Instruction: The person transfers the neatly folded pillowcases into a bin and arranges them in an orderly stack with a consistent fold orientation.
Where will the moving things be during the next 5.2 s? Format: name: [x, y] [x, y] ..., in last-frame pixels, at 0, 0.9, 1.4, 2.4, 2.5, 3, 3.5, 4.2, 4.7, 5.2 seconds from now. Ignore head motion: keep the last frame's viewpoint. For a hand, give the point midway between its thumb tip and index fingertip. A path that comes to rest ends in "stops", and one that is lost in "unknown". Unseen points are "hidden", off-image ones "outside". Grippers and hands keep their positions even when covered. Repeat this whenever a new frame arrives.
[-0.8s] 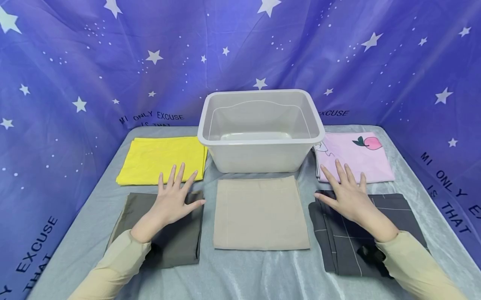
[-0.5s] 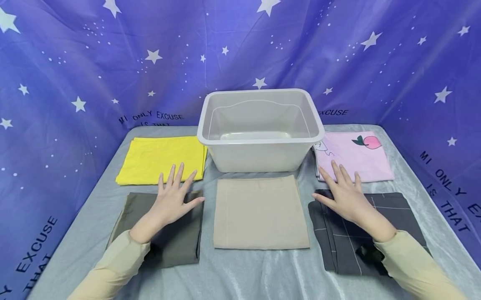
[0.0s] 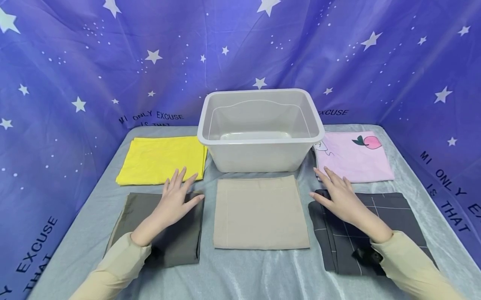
left hand: [202, 187] [211, 189] [214, 192] [219, 196] [219, 197] [224, 200] [227, 203] [228, 202] [227, 201] [226, 198]
right hand: [316, 182] [311, 185] [306, 190] [306, 192] [305, 193] [303, 194] [301, 197] [301, 200] [302, 199] [305, 197]

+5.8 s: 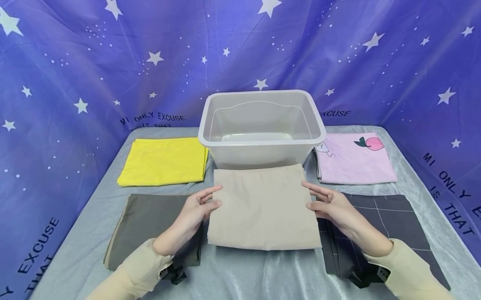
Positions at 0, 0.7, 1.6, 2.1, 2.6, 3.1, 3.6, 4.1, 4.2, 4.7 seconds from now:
beige folded pillowcase: [262, 207] [264, 201] [266, 192] [266, 184] [267, 171] [266, 157] [266, 145] [265, 135] [265, 133] [264, 126]
left hand: [224, 195] [221, 189] [218, 180] [217, 171] [217, 158] [218, 145] [221, 131] [221, 122] [221, 120] [223, 113]
right hand: [309, 195] [313, 187] [323, 179] [326, 171] [325, 158] [323, 144] [320, 131] [316, 122] [315, 120] [311, 112]

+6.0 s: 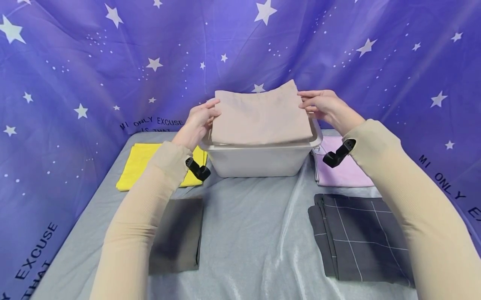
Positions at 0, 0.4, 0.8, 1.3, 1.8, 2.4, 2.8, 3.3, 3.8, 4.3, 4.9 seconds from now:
beige folded pillowcase: [260, 118] [259, 117] [259, 117] [259, 119] [259, 122] [255, 138] stops
left hand: [223, 106] [223, 106] [222, 107] [225, 108] [226, 111] [228, 109] [235, 112] [243, 121] [257, 133] [270, 148] [288, 168]
right hand: [302, 100] [299, 99] [298, 99] [298, 103] [297, 106] [299, 107] [303, 112] [312, 119] [326, 131] [338, 144] [354, 165]

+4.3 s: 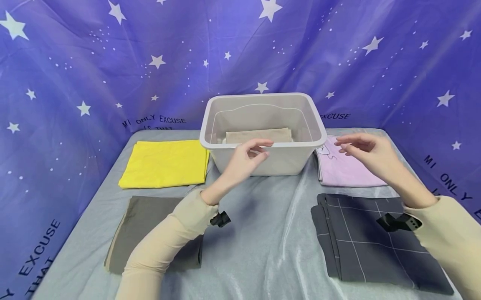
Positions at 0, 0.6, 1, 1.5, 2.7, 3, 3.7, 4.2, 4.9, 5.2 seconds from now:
left hand: [275, 147] [292, 167] [302, 178] [313, 190] [321, 210] [320, 214] [322, 219] [325, 220] [327, 216] [332, 217]
right hand: [343, 144] [359, 165] [372, 177] [391, 186] [415, 204] [420, 208] [418, 212] [421, 216] stops

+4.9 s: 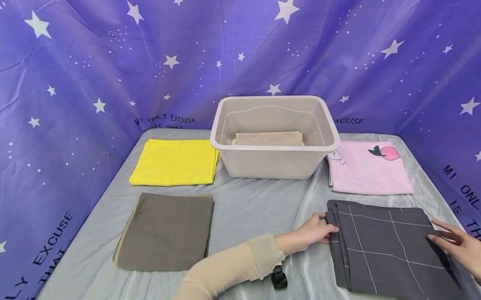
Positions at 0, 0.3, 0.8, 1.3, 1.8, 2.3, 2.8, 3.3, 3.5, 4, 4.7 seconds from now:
dark gray checked pillowcase: [392, 247] [392, 247] [392, 247] [392, 247] [392, 247] [386, 243] [377, 239] [364, 233] [358, 231] [345, 226] [328, 218]
left hand: [338, 223] [343, 224] [344, 224] [343, 226] [344, 224] [339, 220] [330, 214] [317, 208] [313, 206] [299, 203] [281, 197]
right hand: [438, 231] [438, 231] [437, 232] [435, 233] [434, 230] [431, 223] [426, 216] [411, 211] [407, 209] [394, 204] [377, 196]

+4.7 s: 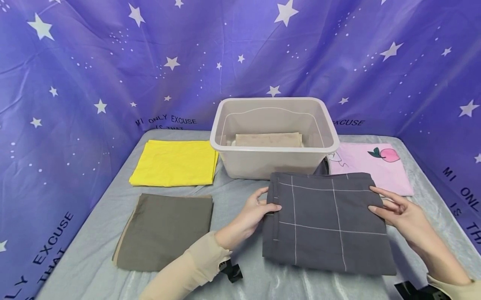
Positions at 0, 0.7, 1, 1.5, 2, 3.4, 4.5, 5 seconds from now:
dark gray checked pillowcase: [326, 219] [313, 215] [308, 213] [300, 210] [295, 205] [287, 174] [285, 152] [283, 144]
left hand: [280, 198] [266, 196] [260, 194] [252, 192] [245, 186] [239, 159] [239, 137] [238, 129]
right hand: [376, 198] [363, 193] [360, 192] [353, 188] [352, 182] [341, 152] [332, 131] [328, 124]

